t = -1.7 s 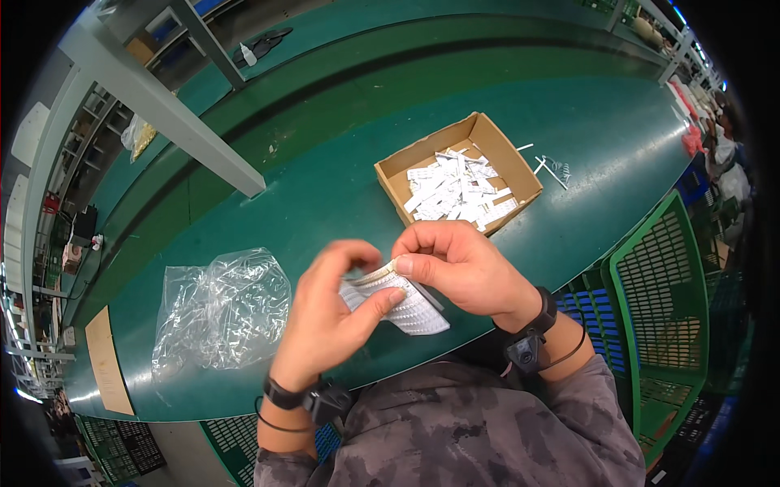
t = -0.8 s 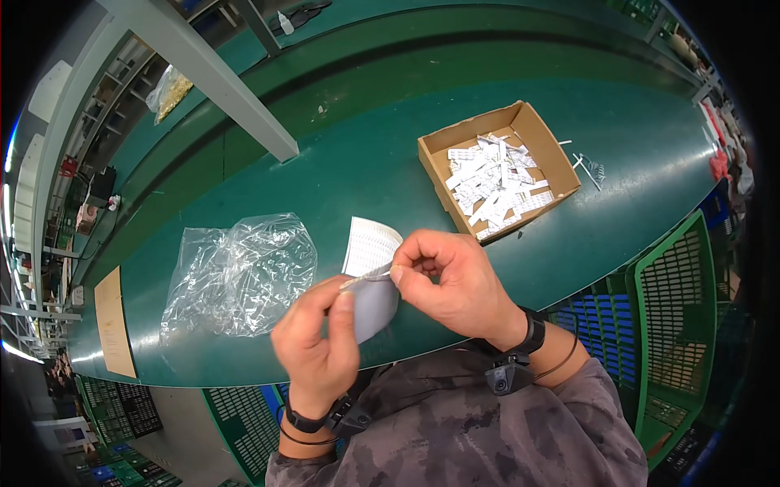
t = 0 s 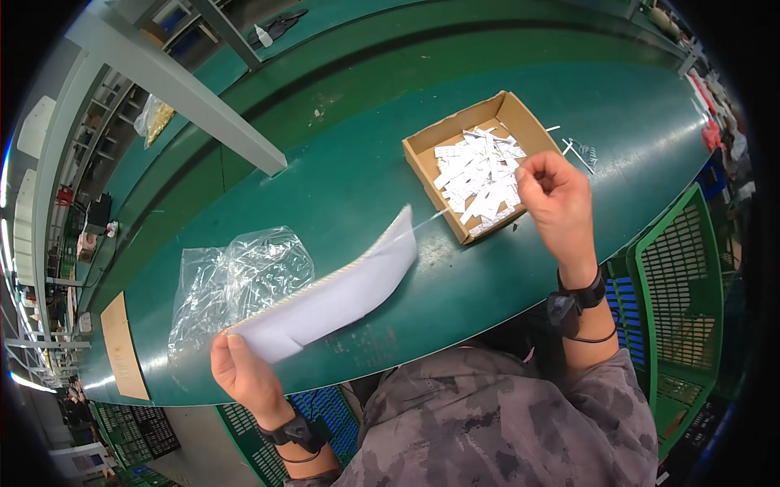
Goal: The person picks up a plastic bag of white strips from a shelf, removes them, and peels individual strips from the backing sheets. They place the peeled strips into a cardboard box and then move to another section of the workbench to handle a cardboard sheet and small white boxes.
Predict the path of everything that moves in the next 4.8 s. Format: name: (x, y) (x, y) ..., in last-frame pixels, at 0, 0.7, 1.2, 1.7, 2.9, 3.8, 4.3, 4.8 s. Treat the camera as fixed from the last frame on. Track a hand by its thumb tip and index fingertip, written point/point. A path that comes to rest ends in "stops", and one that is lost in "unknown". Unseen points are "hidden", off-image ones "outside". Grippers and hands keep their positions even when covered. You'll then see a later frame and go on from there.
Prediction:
white label sheet: (335, 298) (342, 281) (331, 277) (361, 263) (355, 269) stops
thin edge strip of the label sheet: (469, 197) (572, 161) (615, 198) (649, 178) (609, 223) (519, 241) (518, 237) (534, 254)
left hand: (230, 340)/(238, 330) (255, 313)/(265, 310) (265, 315)/(275, 311) (344, 292)/(319, 264) (514, 251)/(534, 252) (523, 245)/(523, 238) (523, 238)/(524, 234) (489, 203)/(499, 204)
right hand: (517, 172)/(519, 179) (627, 137)/(616, 136) (658, 127)/(657, 144) (687, 126)/(687, 145) (674, 142)/(670, 154) (539, 242)/(538, 237) (534, 238)/(539, 239) (554, 246)/(562, 248)

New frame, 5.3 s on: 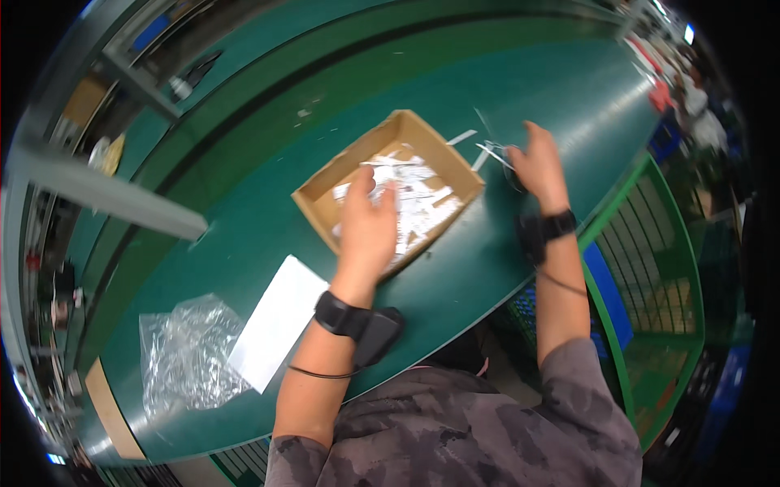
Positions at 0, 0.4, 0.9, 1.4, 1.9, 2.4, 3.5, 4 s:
white label sheet: (275, 323) (261, 342) (285, 317) (259, 301) (357, 269) (289, 272) (364, 276) (282, 282)
thin edge strip of the label sheet: (497, 146) (524, 158) stops
left hand: (386, 178)/(373, 166) (307, 284)/(263, 260) (295, 297)/(283, 290) (330, 306)/(319, 299) (373, 247)/(348, 237) (382, 242)/(358, 237) (385, 230)/(350, 212) (391, 244)/(369, 239)
right hand: (520, 130)/(531, 120) (358, 321)/(341, 301) (306, 291)/(296, 277) (360, 211)/(360, 209) (376, 229)/(372, 228) (387, 167)/(382, 158) (396, 181)/(401, 187) (394, 159)/(404, 167)

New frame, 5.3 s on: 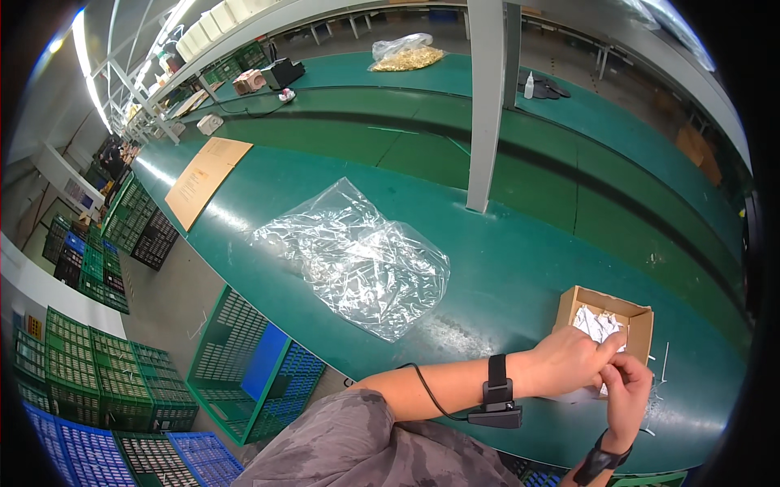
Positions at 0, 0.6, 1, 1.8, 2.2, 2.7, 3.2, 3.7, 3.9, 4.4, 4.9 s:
white label sheet: (579, 390) (577, 397) (580, 401) (588, 391) (581, 382) (580, 390) (584, 390) (588, 390) (592, 406) (575, 401) (577, 386)
left hand: (602, 379)/(615, 337) (613, 384)/(610, 369) (606, 384)/(600, 365) (590, 387)/(594, 371) (589, 371)/(593, 347) (587, 380)/(595, 359) (602, 396)/(603, 382) (597, 384)/(593, 369) (604, 395)/(603, 377) (598, 384)/(595, 364) (595, 382)/(596, 358)
right hand: (609, 364)/(607, 359) (634, 327)/(631, 329) (617, 369)/(613, 371) (616, 357)/(613, 356) (600, 366)/(599, 354) (621, 345)/(626, 335) (626, 350)/(623, 352) (609, 369)/(605, 372) (631, 338)/(627, 341) (609, 372)/(607, 377) (607, 364)/(605, 359)

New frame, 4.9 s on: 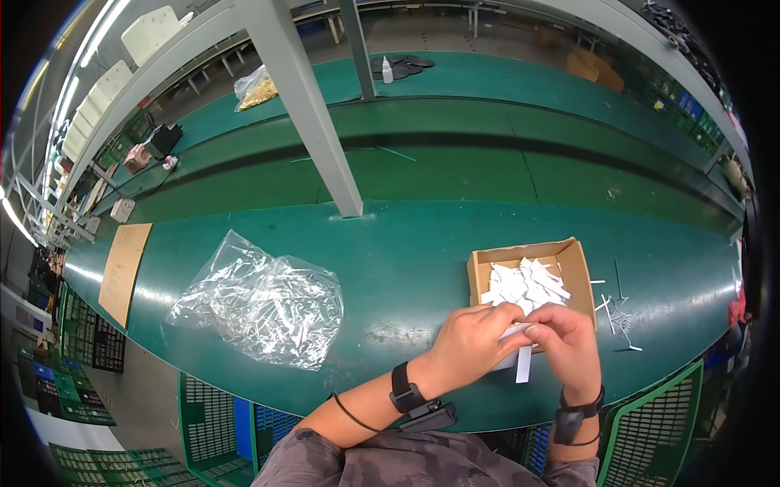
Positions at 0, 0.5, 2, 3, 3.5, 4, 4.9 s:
white label sheet: (512, 351) (510, 363) (521, 367) (504, 310) (513, 355) hidden hidden
left hand: (530, 341)/(518, 318) (526, 349)/(512, 332) (529, 366)/(525, 351) (505, 318)/(502, 310) (522, 337)/(522, 328) (532, 325)/(527, 286) (224, 350)/(217, 351)
right hand: (538, 317)/(535, 313) (549, 280)/(551, 270) (545, 291)/(545, 296) (539, 302)/(537, 287) (539, 324)/(535, 319) (577, 283)/(576, 264) (255, 331)/(257, 327)

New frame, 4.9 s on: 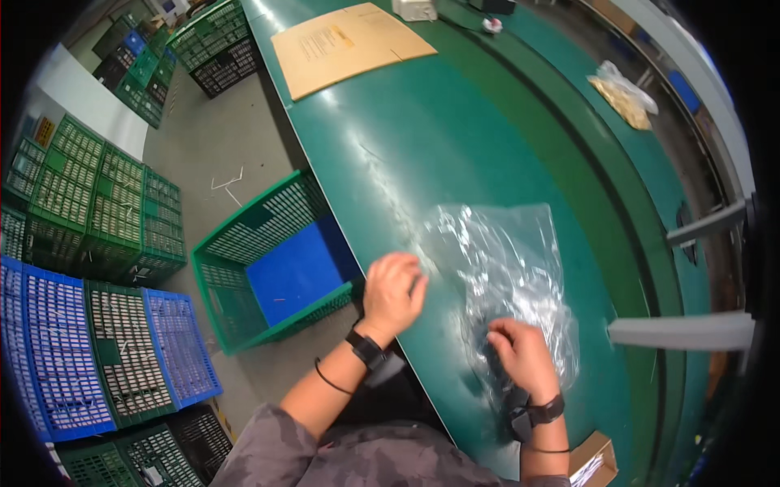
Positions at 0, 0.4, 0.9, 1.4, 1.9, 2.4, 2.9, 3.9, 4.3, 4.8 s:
crumpled white and red wad: (491, 26) (491, 26) (491, 26) (491, 26) (519, 62) (614, 181) stops
black power cable: (457, 23) (457, 23) (457, 23) (457, 23) (457, 23) (457, 23) (441, 22) (524, 36) (530, 41) (498, 21)
left hand: (420, 282)/(415, 276) (406, 297)/(405, 280) (287, 109)/(280, 93) (314, 70)/(300, 55) unknown
right hand: (496, 337)/(496, 329) (456, 284)/(461, 294) (529, 155)/(534, 168) (556, 19)/(545, 25) (496, 37)/(507, 34) (562, 63)/(569, 59) (475, 44)/(475, 44) (537, 18)/(534, 20) (547, 22)/(540, 28) (531, 36)/(533, 41)

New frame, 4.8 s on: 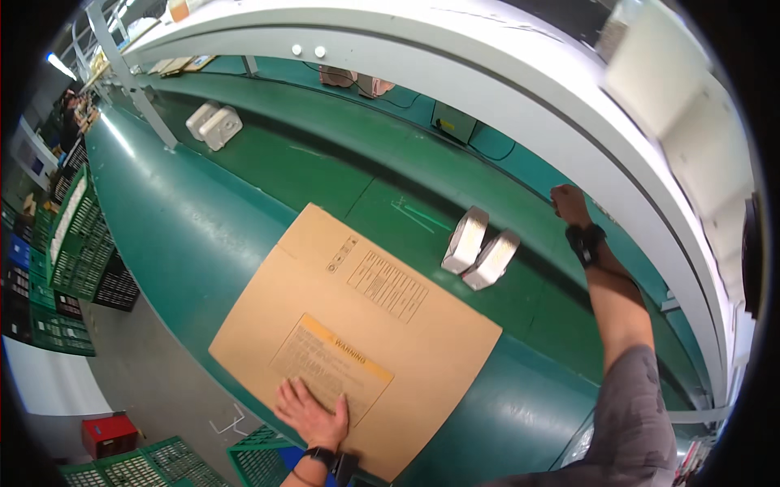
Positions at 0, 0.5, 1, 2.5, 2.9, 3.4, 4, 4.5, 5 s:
clear plastic bag: (580, 446) (580, 446) (580, 446) (582, 447) (598, 466) (610, 464) (608, 464) (619, 467) (615, 464)
left hand: (340, 399)/(294, 379) (332, 374)/(287, 355) (316, 389)/(277, 374) (588, 477)/(595, 472) (612, 481)/outside (618, 481)/outside (621, 480)/(618, 478) (636, 482)/(634, 472) (634, 480)/(630, 471)
right hand: (555, 189)/(555, 193) outside outside outside (650, 467)/(647, 479) (647, 460)/(652, 456) (659, 460)/(656, 462) (649, 464)/(644, 465) (644, 485)/(643, 479)

